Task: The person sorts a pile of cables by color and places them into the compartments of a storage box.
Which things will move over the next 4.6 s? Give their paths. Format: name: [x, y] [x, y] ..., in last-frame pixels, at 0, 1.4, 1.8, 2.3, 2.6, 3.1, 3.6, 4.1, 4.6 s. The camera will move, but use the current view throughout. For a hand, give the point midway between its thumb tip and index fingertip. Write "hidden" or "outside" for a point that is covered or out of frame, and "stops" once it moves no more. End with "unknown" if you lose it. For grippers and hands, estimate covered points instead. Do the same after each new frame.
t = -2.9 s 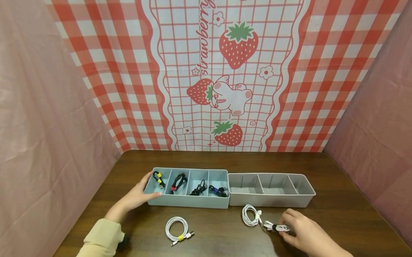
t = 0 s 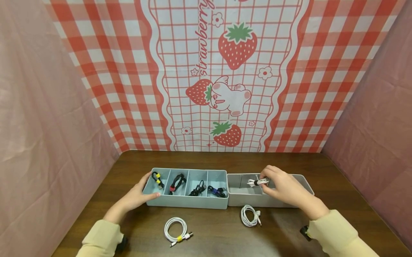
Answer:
white cable with black tie: [257, 182] [253, 191] stops
right hand: [264, 182] [259, 185] [261, 186] [262, 190] [264, 192] [266, 200] [265, 209] [263, 217] [260, 219]

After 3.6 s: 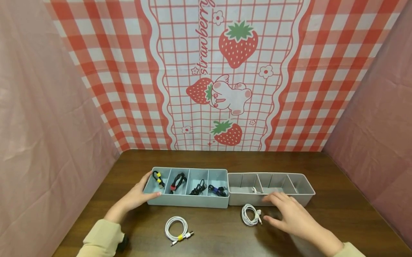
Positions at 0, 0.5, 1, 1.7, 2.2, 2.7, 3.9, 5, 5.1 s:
coiled white cable with white tie: [251, 215] [251, 215] [251, 215] [252, 215] [253, 217] [254, 217] [262, 207] [272, 189] [272, 188]
right hand: [266, 208] [263, 216] [261, 218] [261, 219] [263, 220] [264, 217] [270, 206] [280, 188] [281, 187]

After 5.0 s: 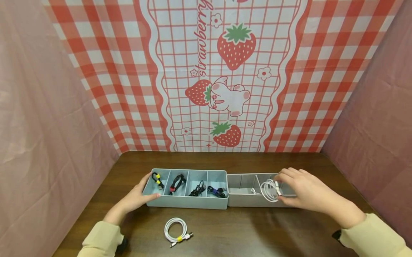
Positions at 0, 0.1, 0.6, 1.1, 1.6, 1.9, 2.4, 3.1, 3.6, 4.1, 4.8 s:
coiled white cable with white tie: [270, 190] [271, 188] [275, 184] [277, 182] [278, 183] [280, 185] [279, 187] stops
right hand: [279, 189] [280, 187] [284, 183] [286, 181] [286, 183] [287, 183] [286, 185] [285, 187] [286, 183] [283, 180] [272, 177]

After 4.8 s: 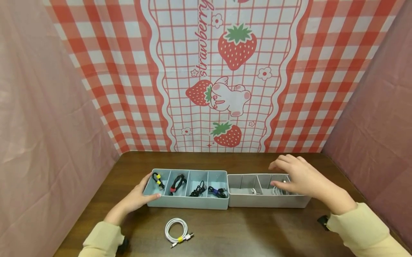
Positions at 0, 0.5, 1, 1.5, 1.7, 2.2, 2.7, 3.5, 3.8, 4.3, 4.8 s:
coiled white cable with yellow tie: [177, 231] [177, 231] [177, 231] [177, 231] [177, 231] [177, 231] [177, 231] [177, 231] [177, 231] [188, 233] [196, 231]
right hand: [273, 177] [261, 178] [244, 180] [227, 186] [222, 191] [210, 204] [200, 220] [196, 237] [193, 238] [202, 234] [209, 231]

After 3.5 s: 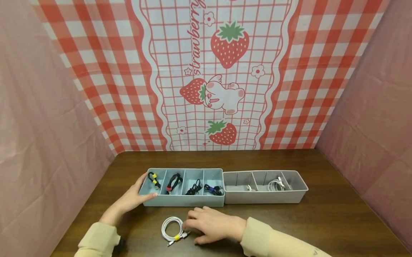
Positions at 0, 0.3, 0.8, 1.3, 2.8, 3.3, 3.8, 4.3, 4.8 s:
coiled white cable with yellow tie: [173, 230] [174, 230] [185, 231] [193, 229] [206, 221] [217, 213] [226, 205] [237, 196] [247, 189]
right hand: [192, 234] [190, 236] [198, 231] [205, 228] [216, 216] [225, 209] [234, 201] [245, 193] [255, 187]

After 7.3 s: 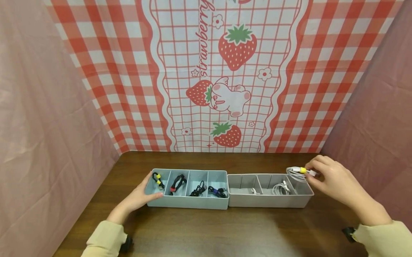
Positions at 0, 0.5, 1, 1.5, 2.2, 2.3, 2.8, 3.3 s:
coiled white cable with yellow tie: [299, 173] [302, 175] [303, 180] [301, 183] stops
right hand: [309, 173] [312, 176] [312, 178] [310, 180] [307, 183] stops

